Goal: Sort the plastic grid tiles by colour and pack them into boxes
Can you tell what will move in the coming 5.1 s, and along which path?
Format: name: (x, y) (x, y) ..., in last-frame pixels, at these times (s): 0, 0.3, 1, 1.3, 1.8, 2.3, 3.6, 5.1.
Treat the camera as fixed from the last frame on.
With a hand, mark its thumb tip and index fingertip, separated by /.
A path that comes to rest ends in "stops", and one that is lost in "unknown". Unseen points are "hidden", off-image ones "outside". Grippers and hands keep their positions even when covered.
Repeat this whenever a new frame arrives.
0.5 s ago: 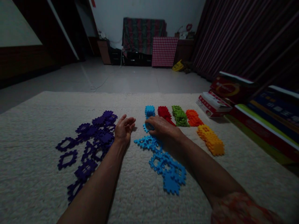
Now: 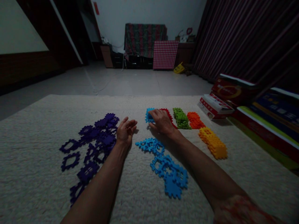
light blue triangular tile: (143, 145) (143, 145) (143, 145) (142, 144) (142, 131) (141, 135) stops
light blue square frame tile: (151, 142) (151, 142) (149, 141) (148, 141) (150, 131) (149, 134) (153, 129) (150, 118)
right hand: (150, 124)/(148, 115) (152, 122)/(148, 113) (148, 141)/(143, 133) (146, 151)/(143, 142) (145, 139)/(141, 131) (152, 153)/(148, 140) (155, 132)/(148, 123) (152, 124)/(146, 118)

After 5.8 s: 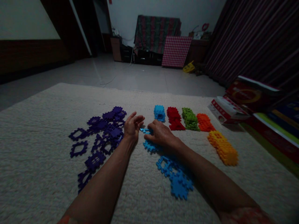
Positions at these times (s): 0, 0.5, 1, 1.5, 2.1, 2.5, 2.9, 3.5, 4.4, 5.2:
light blue triangular tile: (147, 131) (156, 117) (149, 125) (143, 138) (140, 140) stops
light blue window grid tile: (150, 146) (150, 146) (150, 146) (150, 144) (157, 124) (156, 131) (155, 131) (159, 117) stops
light blue square frame tile: (159, 148) (159, 148) (159, 148) (159, 148) (159, 148) (159, 148) (159, 148) (159, 148) (159, 148) (159, 141)
right hand: (146, 135)/(148, 130) (155, 122)/(157, 118) (149, 129)/(150, 124) (151, 145)/(154, 141) (159, 126)/(157, 127) (158, 136)/(159, 129) (157, 137)/(151, 126) (159, 126)/(155, 117) (159, 124)/(155, 117) (162, 139)/(159, 138)

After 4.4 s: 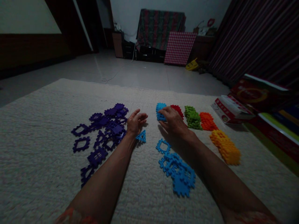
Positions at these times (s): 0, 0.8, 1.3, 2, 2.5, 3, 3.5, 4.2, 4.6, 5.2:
light blue square frame tile: (164, 147) (162, 138) (163, 129) (163, 130) (161, 116) stops
right hand: (161, 121)/(158, 114) (164, 137)/(160, 136) (163, 131)/(159, 121) (165, 133)/(158, 124) (164, 122)/(159, 113) (163, 122)/(159, 113) (163, 146)/(160, 137) (165, 181)/(161, 159) (157, 151)/(153, 139) (163, 138)/(160, 131)

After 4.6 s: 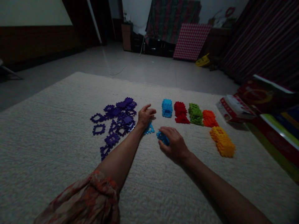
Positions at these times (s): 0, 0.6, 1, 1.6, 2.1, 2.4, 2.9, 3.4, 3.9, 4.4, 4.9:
light blue square frame tile: hidden (169, 129) (168, 125) (172, 136) (174, 137) (173, 129) (166, 112) stops
right hand: (162, 140)/(158, 130) (167, 130)/(165, 124) (170, 125)/(167, 125) (168, 136)/(168, 126) (174, 144)/(171, 138) (174, 136)/(171, 124) (167, 118)/(165, 109) (166, 116)/(163, 109) (165, 119)/(162, 113) (167, 145)/(161, 130) (170, 139)/(164, 130)

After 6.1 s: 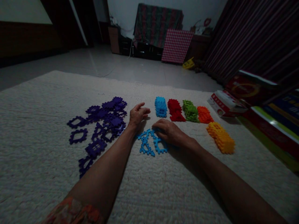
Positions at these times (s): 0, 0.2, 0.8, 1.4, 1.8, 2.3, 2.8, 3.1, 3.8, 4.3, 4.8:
light blue square frame tile: (158, 133) (160, 131) (162, 126) (163, 122) (161, 112) (161, 114) (161, 114) (161, 114) hidden hidden hidden
light blue square frame tile: (161, 145) (161, 145) (161, 145) (161, 145) (161, 145) (161, 145) (160, 146) (159, 138) (161, 114) stops
right hand: (158, 131)/(152, 129) (163, 127)/(160, 127) (166, 130)/(160, 125) (163, 125)/(159, 115) (160, 118)/(160, 109) (164, 125)/(159, 119) (165, 153)/(159, 143) (160, 142)/(155, 130) (161, 120)/(160, 111) (167, 120)/(164, 115) (175, 149)/(170, 142)

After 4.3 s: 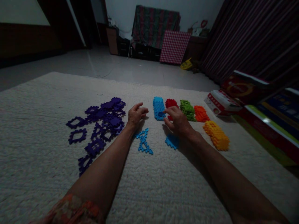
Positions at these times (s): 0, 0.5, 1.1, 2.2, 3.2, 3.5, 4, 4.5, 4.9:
light blue triangular tile: (143, 134) (143, 134) (143, 134) (143, 134) (143, 134) (140, 138) (154, 134) stops
light blue solid square tile: (172, 142) (171, 142) (171, 131) (161, 115) stops
light blue triangular tile: (145, 147) (145, 147) (145, 147) (145, 147) (145, 147) (145, 145) (158, 138) (162, 132) (163, 120)
right hand: (165, 119)/(162, 114) (172, 147)/(168, 140) (171, 136)/(170, 125) (161, 121)/(161, 112) (148, 142)/(143, 131) (145, 146)/(140, 135) (158, 134)/(153, 129) (163, 137)/(158, 130) (166, 121)/(160, 119)

